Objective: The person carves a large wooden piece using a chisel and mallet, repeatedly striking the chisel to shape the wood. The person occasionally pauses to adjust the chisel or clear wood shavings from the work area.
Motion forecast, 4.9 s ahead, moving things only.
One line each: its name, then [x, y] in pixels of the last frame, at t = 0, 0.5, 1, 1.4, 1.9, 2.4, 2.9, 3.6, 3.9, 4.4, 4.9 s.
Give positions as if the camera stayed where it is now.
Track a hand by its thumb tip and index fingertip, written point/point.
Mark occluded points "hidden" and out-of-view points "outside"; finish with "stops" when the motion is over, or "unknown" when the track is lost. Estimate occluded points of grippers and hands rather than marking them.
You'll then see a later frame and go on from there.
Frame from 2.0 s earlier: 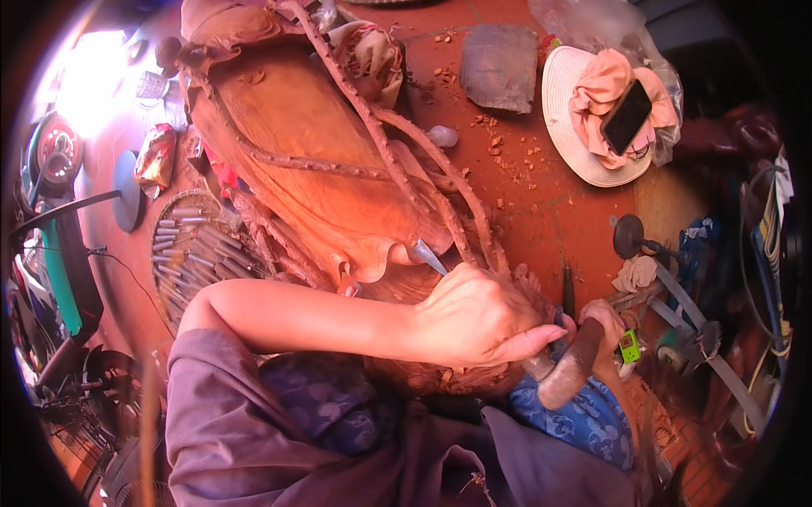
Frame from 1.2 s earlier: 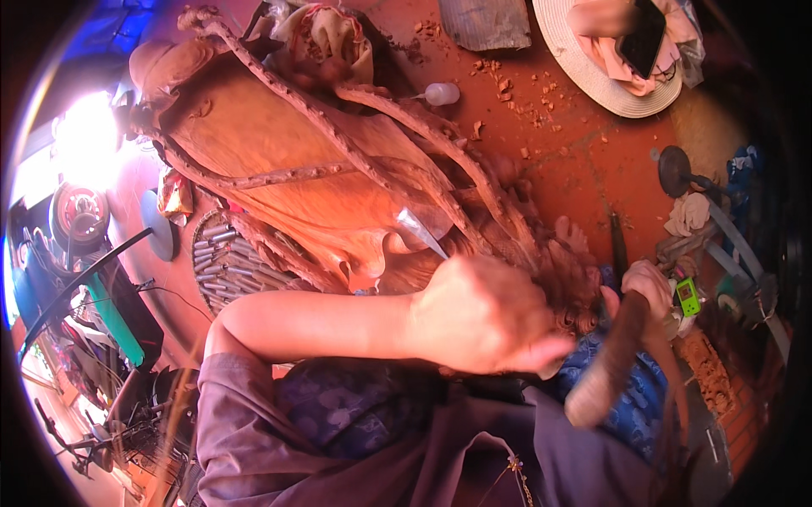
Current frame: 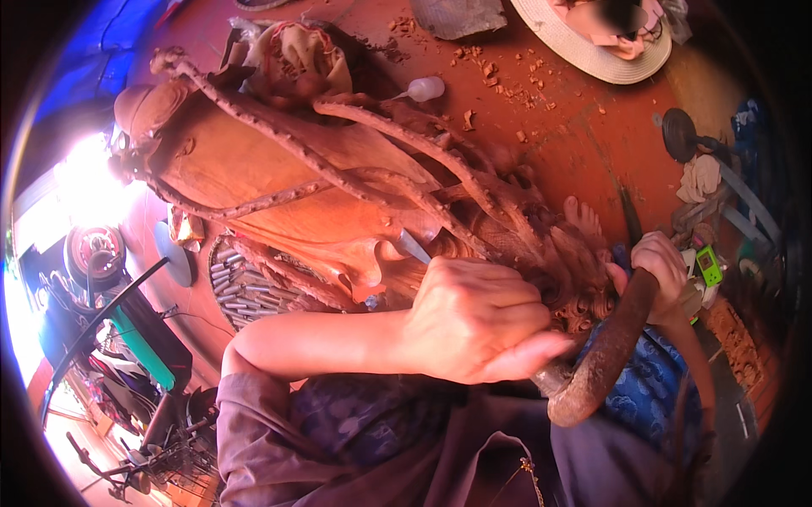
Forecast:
wooden mallet: [617, 337] [606, 336] [602, 338] [612, 361] [619, 354] [601, 339] [631, 345] [652, 340] [658, 321] [642, 319] [641, 313]
medium-width chisel: [424, 257] [421, 256] [425, 249] [436, 275] [420, 265] [422, 262] [455, 280] [450, 261] [446, 256] [442, 251] [440, 250]
left hand: [558, 350]/[525, 330] [541, 350]/[515, 334] [544, 347]/[512, 323] [546, 388]/[521, 359] [535, 360]/[502, 347] [535, 350]/[502, 337] [560, 403]/[521, 371] [580, 355]/[548, 338] [580, 351]/[546, 337] [574, 345]/[535, 329] [572, 337]/[532, 323]
right hand: [614, 270]/[639, 267] [606, 268]/[634, 264] [610, 276]/[635, 274] [604, 288]/[635, 278] [603, 274]/[633, 268] [604, 275]/[631, 268] [606, 288]/[639, 273] [621, 276]/[644, 274] [630, 271]/[653, 265] [616, 271]/[641, 265] [617, 260]/[641, 259]

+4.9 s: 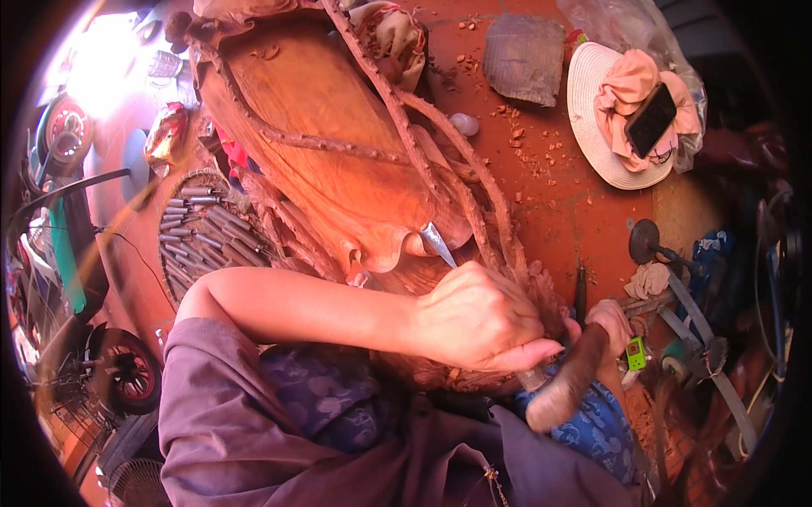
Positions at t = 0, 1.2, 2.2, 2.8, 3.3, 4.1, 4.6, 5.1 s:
wooden mallet: [580, 365] [565, 353] [568, 380] [563, 372] [585, 380] [583, 374] [606, 370] [618, 300]
medium-width chisel: [449, 260] [442, 244] [443, 264] [438, 256] [444, 263] [440, 255] [465, 287] [371, 331]
left hand: [545, 358]/[511, 342] [538, 345]/[504, 325] [532, 367]/[493, 348] [523, 352]/[495, 336] [533, 367]/[503, 348] [531, 344]/[502, 330] [528, 410]/[493, 375] [452, 442]/[447, 409]
right hand: [569, 318]/[590, 322] [565, 317]/[592, 314] [566, 324]/[594, 324] [561, 316]/[585, 318] [563, 323]/[592, 320] [573, 309]/[594, 310] [575, 316]/[601, 312] [586, 289]/[599, 272]

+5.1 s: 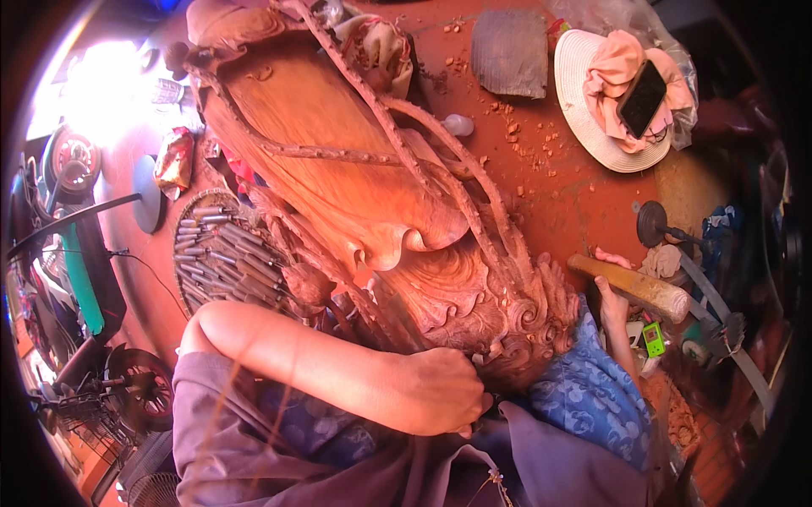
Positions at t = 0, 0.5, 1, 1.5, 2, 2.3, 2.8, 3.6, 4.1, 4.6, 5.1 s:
wooden mallet: [629, 284] [626, 275] [623, 244] [627, 256] [622, 260] [618, 256] [619, 250] [623, 266] [619, 299] [629, 308] [633, 338]
medium-width chisel: [381, 332] [314, 342] hidden hidden hidden hidden [307, 337] hidden hidden hidden hidden
wide flared chisel: hidden hidden hidden hidden hidden hidden hidden hidden [251, 262] [473, 279] [477, 262]
left hand: [466, 438]/[461, 405] [426, 415]/[422, 385] [318, 342]/[322, 345] [344, 348]/[346, 350] [345, 343]/[345, 343] [347, 337]/[346, 334] [308, 328]/[310, 330] [280, 258]/[271, 262] [282, 293]/[285, 252] [538, 381]/[556, 358] [562, 385]/[582, 341]
right hand: [595, 276]/[607, 258] [584, 260]/[597, 254] [581, 238]/[597, 233] [576, 275]/[592, 268] [566, 303]/[581, 294] [566, 301]/[581, 290] [594, 281]/[608, 270] [593, 271]/[607, 257] [581, 295]/[591, 271] [583, 305]/[598, 284] [598, 305]/[616, 301]

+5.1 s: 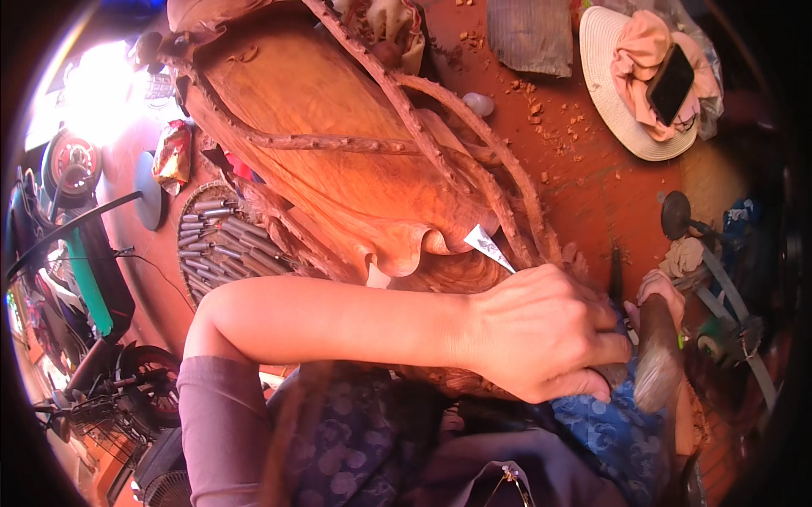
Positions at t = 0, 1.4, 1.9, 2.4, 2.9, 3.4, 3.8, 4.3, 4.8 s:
wooden mallet: [657, 340] [626, 358] [615, 341] [629, 344] [633, 337] [609, 326] [620, 336] [632, 330] [628, 329]
wide flared chisel: [505, 264] [475, 249] [479, 236] [479, 233] [468, 232] [464, 234] [460, 232] [479, 239] [473, 233]
left hand: [592, 402]/[615, 355] [560, 381]/[579, 334] [574, 367]/[588, 317] [570, 363]/[582, 314] [566, 360]/[575, 312] [555, 363]/[568, 319] [551, 356]/[561, 312] [571, 358]/[585, 318] [573, 348]/[584, 304]
right hand: [623, 303]/[642, 300] [610, 288]/[630, 287] [611, 269]/[629, 274] [615, 261]/[633, 268] [613, 259]/[630, 265] stops

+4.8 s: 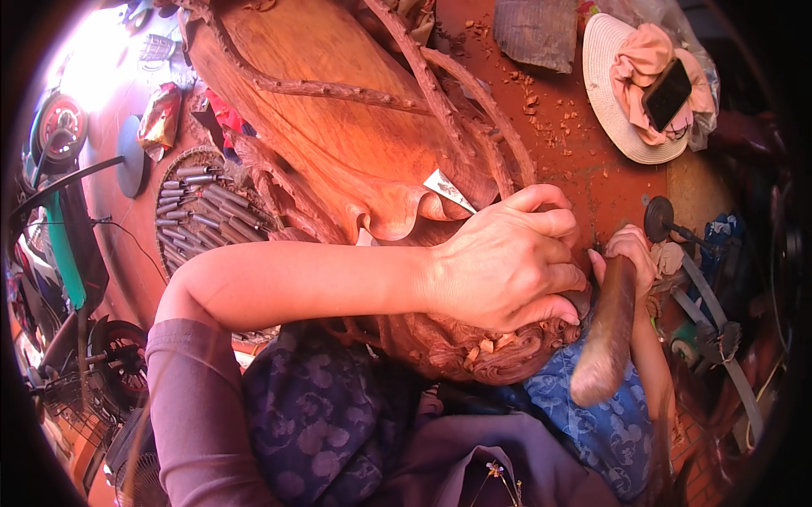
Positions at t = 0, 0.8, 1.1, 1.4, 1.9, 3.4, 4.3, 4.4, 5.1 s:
wooden mallet: [612, 319] [608, 312] [614, 315] [596, 298] [602, 304] [605, 305] [625, 306] [625, 309] [651, 310]
wide flared chisel: [468, 207] [468, 202] [463, 201] [456, 198] [455, 196] [448, 194] [240, 289] [247, 309] [239, 245]
left hand: [563, 328]/[575, 285] [564, 323]/[573, 281] [561, 319]/[570, 277] [558, 314]/[565, 273] [559, 312]/[565, 269] [559, 303]/[566, 264] [364, 419]/[389, 373] [307, 367]/[317, 309] [237, 237]/[235, 249]
right hand: [595, 249]/[613, 253] [594, 241]/[612, 245] [593, 238]/[611, 243] [591, 236]/[609, 241] [594, 234]/[612, 240] [588, 236]/[607, 239] [593, 288]/[608, 271] [595, 292]/[611, 275] [608, 286]/[624, 273]

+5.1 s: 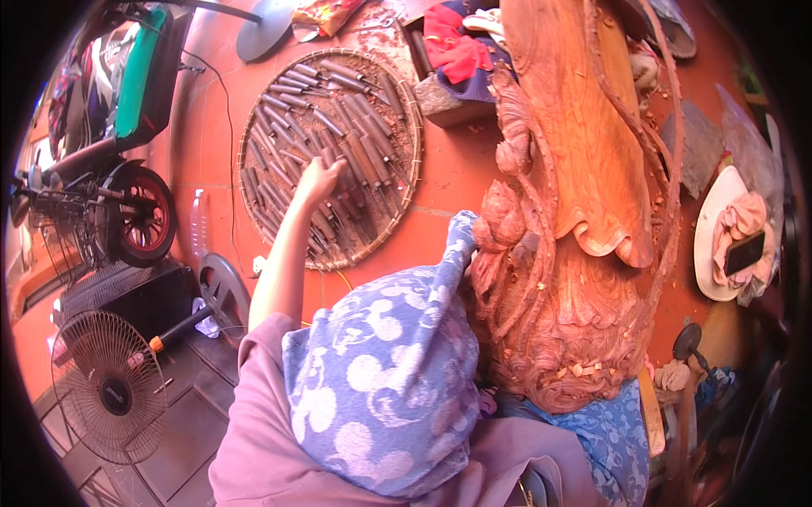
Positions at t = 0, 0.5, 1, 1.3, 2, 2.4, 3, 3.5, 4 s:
wooden mallet: [650, 406] [648, 408] [633, 395] [630, 391] [667, 464] [659, 468] [674, 442] [680, 428] [678, 419]
narrow dark chisel: hidden hidden hidden [315, 116] [610, 332] [633, 315] [328, 119] hidden hidden
left hand: [338, 163]/[323, 173] [326, 154]/[326, 156] [368, 157]/[349, 152] [324, 123]/[321, 113] [592, 460]/[581, 416] [624, 455]/[620, 406] [346, 85]/[325, 94] [331, 151]/[324, 158] [305, 211]/[300, 216]
right hand: [626, 370]/[642, 365] [622, 376]/[639, 371] [613, 374]/[631, 370] [612, 364]/[630, 359] [651, 399]/[679, 395] [644, 414]/[680, 407] [662, 410]/[680, 406] [666, 402]/[684, 398] [659, 409]/[677, 398]

